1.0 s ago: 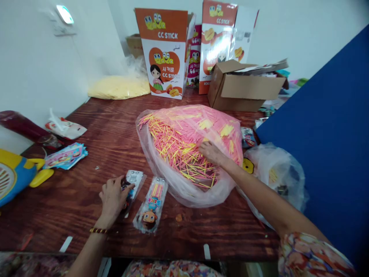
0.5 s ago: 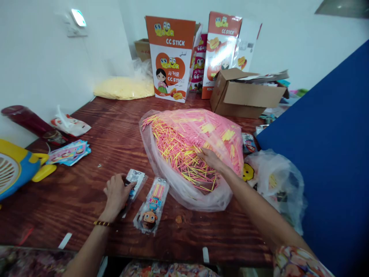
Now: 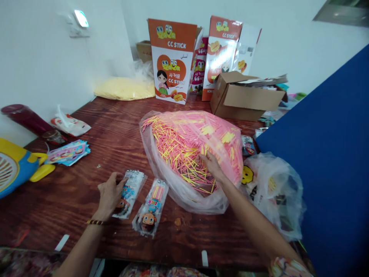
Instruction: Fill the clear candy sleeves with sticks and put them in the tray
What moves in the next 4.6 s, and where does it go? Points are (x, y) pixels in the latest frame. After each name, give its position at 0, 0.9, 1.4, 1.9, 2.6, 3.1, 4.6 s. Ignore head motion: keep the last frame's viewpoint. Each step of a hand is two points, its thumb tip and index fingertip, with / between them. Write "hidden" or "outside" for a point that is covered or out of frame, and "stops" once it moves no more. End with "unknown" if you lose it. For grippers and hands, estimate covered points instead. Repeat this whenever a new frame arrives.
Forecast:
clear cartoon candy sleeve: (132, 192) (136, 187) (148, 198) (148, 200) (163, 196) (164, 196) (176, 185)
bunch of pink and yellow sticks: hidden hidden hidden (201, 155) (187, 164) (191, 158) (180, 175)
right hand: (199, 156)/(202, 160) (198, 160)/(197, 162) (193, 164)/(193, 165) (196, 156)/(195, 156) (186, 167)/(186, 169) (187, 162)/(187, 165) (184, 174)/(180, 160)

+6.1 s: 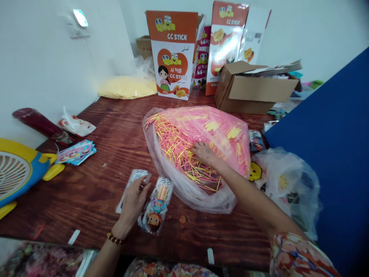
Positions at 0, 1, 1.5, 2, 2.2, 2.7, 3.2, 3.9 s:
left hand: (148, 184)/(147, 177) (136, 176)/(130, 172) (130, 176)/(130, 176) (128, 175)/(128, 176) (126, 175)/(126, 175) (126, 174)/(125, 174) (126, 174)/(125, 174) (184, 161)/(185, 160)
right hand: (195, 155)/(193, 153) (194, 148)/(199, 152) (201, 151)/(203, 153) (199, 159)/(200, 158) (200, 158)/(200, 159) (202, 154)/(202, 155) (203, 154)/(204, 153) (196, 161)/(198, 163)

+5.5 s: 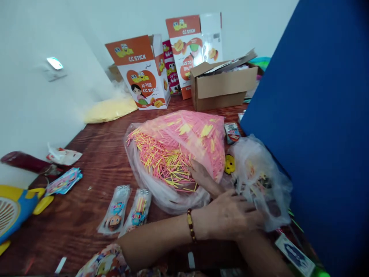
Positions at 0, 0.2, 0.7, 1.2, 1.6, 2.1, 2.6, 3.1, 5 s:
clear cartoon candy sleeve: (117, 209) (117, 209) (117, 209) (122, 208) (122, 207) (118, 209) (108, 208) (132, 205) (147, 200)
bunch of yellow sticks: hidden hidden hidden hidden (181, 163) (181, 164) (181, 166) (173, 169) (161, 163)
left hand: (256, 224)/(261, 218) (226, 231)/(231, 226) (132, 217)/(137, 211) (114, 196)/(111, 194) (118, 195)/(114, 194) (113, 195)/(114, 193) (104, 195)/(106, 194) (138, 187)/(138, 191) (149, 187)/(150, 196)
right hand: (188, 167)/(187, 167) (182, 171)/(179, 171) (179, 170)/(178, 169) (174, 162)/(178, 164) (176, 169)/(178, 168) (178, 167)/(178, 171) (176, 169)/(176, 168) (167, 169)/(170, 167) (158, 159)/(156, 159)

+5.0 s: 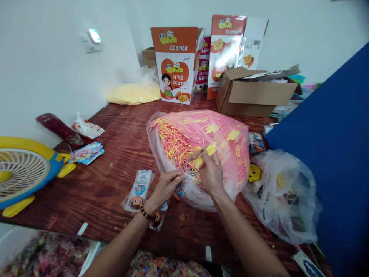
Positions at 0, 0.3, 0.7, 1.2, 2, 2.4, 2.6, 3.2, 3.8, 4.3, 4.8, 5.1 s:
clear cartoon candy sleeve: (179, 189) (180, 186) (181, 189) (183, 188) (187, 183) (186, 178) (186, 176) (192, 176) (186, 179) (184, 181) stops
bunch of yellow sticks: (204, 156) (201, 159) (204, 158) (203, 161) (192, 174) (190, 170) (190, 168) (194, 165) (189, 167) (186, 171) (185, 174) (185, 174)
left hand: (185, 176)/(183, 185) (183, 173)/(183, 180) (184, 175)/(179, 185) (184, 173)/(179, 184) (191, 168)/(192, 171) (186, 166)/(190, 169) (185, 164)/(189, 164) (189, 166)/(192, 164) (191, 176)/(187, 176) (189, 180)/(187, 180) (187, 182)/(186, 184) (186, 183)/(185, 184)
right hand: (204, 151)/(197, 151) (199, 155)/(193, 157) (204, 153)/(197, 157) (200, 158)/(195, 158) (194, 158)/(186, 161) (189, 158)/(187, 161) (192, 153)/(190, 156) (194, 168)/(201, 173) (188, 172)/(191, 175) (190, 170)/(192, 172) (190, 164)/(193, 171) (191, 169)/(190, 172)

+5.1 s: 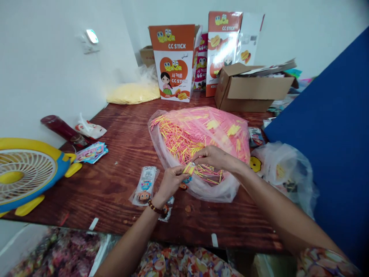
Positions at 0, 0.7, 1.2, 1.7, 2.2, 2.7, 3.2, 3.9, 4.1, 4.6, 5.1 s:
clear cartoon candy sleeve: (187, 176) (189, 175) (190, 174) (181, 170) (179, 175) (167, 178) (169, 188) stops
clear cartoon candy sleeve: (146, 185) (146, 185) (146, 185) (146, 185) (146, 185) (146, 185) (146, 185) (148, 185) (147, 185) (143, 184) (139, 181)
bunch of yellow sticks: (189, 168) (191, 167) (191, 167) (182, 163) (178, 168) (171, 166) (169, 180) stops
left hand: (191, 175)/(190, 177) (193, 176)/(193, 173) (194, 175)/(193, 173) (187, 171)/(185, 168) (186, 172)/(184, 167) (172, 172)/(171, 172) (164, 191)/(160, 179) (144, 174)/(137, 170) (145, 174)/(140, 172) (140, 172)/(139, 171) (136, 169)/(135, 169)
right hand: (195, 162)/(194, 165) (195, 147)/(197, 151) (193, 148)/(194, 152) (198, 150)/(199, 156) (186, 164)/(192, 169) (179, 163)/(188, 167) (189, 167)/(189, 167) (213, 156)/(210, 156) (213, 156)/(211, 156) (211, 154)/(208, 156) (204, 151)/(207, 156)

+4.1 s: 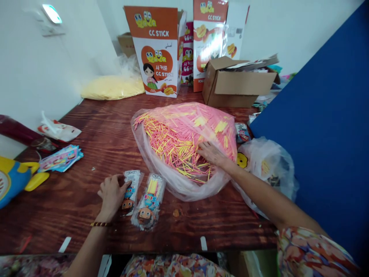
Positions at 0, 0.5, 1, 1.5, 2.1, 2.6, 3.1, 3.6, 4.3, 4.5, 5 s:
clear cartoon candy sleeve: (130, 192) (124, 192) (116, 191) (117, 189) (134, 191) (164, 190) (174, 189) (185, 184) (178, 182) (179, 177) (186, 167)
bunch of mostly pink sticks: hidden hidden hidden hidden hidden (199, 149) (191, 158) (205, 149) (194, 156) (191, 156) (193, 153)
left hand: (128, 179)/(122, 177) (122, 178)/(121, 176) (116, 176)/(115, 175) (121, 170)/(118, 166) (144, 168)/(140, 168) (174, 169)/(170, 171) (181, 171)/(177, 175) (184, 170)/(184, 176) (184, 166)/(185, 168) (186, 164)/(187, 165) (190, 157)/(189, 156)
right hand: (201, 154)/(200, 154) (199, 153)/(196, 155) (192, 150)/(195, 155) (190, 157)/(193, 159) (189, 158)/(190, 159) (194, 150)/(194, 151) (186, 165)/(189, 167) (204, 144)/(193, 144) (190, 155)/(182, 154) (192, 153)/(184, 151) (206, 139)/(200, 141)

